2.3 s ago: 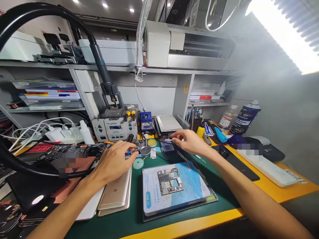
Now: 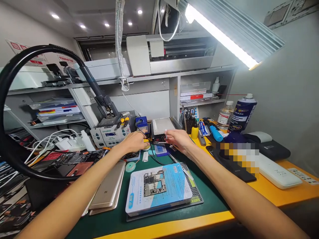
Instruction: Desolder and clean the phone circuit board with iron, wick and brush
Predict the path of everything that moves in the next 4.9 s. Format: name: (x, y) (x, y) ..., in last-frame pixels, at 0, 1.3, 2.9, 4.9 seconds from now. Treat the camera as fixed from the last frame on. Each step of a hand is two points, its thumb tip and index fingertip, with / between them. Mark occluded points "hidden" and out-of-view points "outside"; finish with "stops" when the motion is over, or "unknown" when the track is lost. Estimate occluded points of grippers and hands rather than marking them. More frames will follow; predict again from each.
soldering iron: (160, 142) (176, 141) stops
small round flux jar: (146, 141) (147, 153) (149, 149) (145, 161)
left hand: (151, 143)/(150, 137) (154, 158)/(151, 144) (147, 154)/(150, 141) (144, 159)/(141, 156)
right hand: (163, 130)/(163, 131) (150, 148)/(151, 146) (148, 154)/(150, 159) (143, 125)/(146, 126)

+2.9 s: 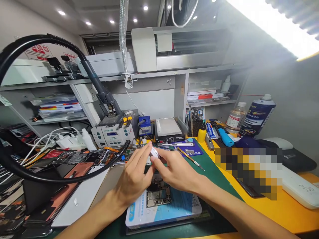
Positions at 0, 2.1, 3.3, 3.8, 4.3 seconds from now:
soldering iron: (180, 144) (180, 144) (174, 144) (174, 145) (183, 145)
small round flux jar: (154, 153) (148, 164) (149, 144) (149, 146) (149, 149)
left hand: (151, 159)/(155, 145) (146, 162)/(143, 159) (153, 148)/(151, 142) unknown
right hand: (151, 159)/(153, 165) (146, 125)/(149, 125) (177, 140)/(176, 142) (177, 140)/(176, 142) (189, 130)/(188, 131)

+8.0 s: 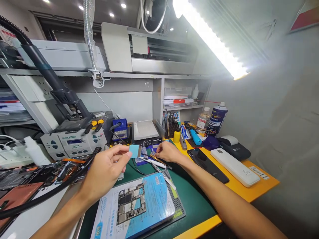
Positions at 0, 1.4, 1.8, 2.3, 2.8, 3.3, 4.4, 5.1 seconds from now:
light blue thermal pad: (134, 151) hidden (157, 153) stops
small metal shield plate: (154, 153) (169, 135) (167, 142) (167, 143) (168, 141) (166, 144) (165, 145) (166, 142)
left hand: (134, 152)/(129, 152) (161, 151)/(158, 146) (156, 156)/(153, 151) (162, 159)/(161, 152) (166, 161)/(165, 154) (166, 156)/(165, 151) (130, 169)/(138, 169) (116, 188)/(123, 184)
right hand: (153, 154)/(155, 151) (168, 134)/(170, 133) (165, 139)/(167, 137) (165, 143)/(166, 140) (167, 139)/(169, 137) (163, 146)/(163, 143) (163, 152)/(163, 148) (167, 147)/(168, 143)

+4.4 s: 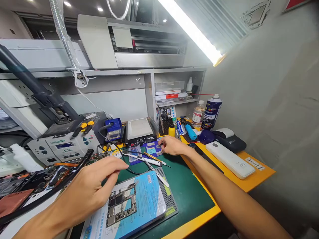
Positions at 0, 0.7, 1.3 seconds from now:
left hand: (118, 171)/(127, 170) (105, 190)/(113, 185) (102, 196)/(114, 191)
right hand: (158, 150)/(159, 145) (162, 144)/(163, 140) (161, 143)/(162, 138)

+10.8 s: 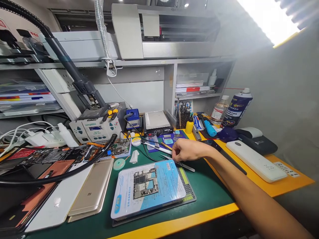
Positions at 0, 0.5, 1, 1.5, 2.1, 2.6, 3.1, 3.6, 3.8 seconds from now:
soldering iron: (161, 149) (161, 149) (160, 148) (162, 139) (159, 138) (163, 139) stops
thin yellow-handled brush: (167, 147) (167, 147) (167, 147) (167, 147) (167, 147) (173, 148) (182, 147) (198, 102) (205, 105)
right hand: (171, 163)/(175, 161) (169, 156)/(172, 156) (168, 154)/(172, 152) (169, 141)/(172, 139) (166, 140)/(168, 137) (175, 152)/(178, 151) (175, 151)/(177, 149) (182, 115)/(182, 115) (185, 113)/(186, 113)

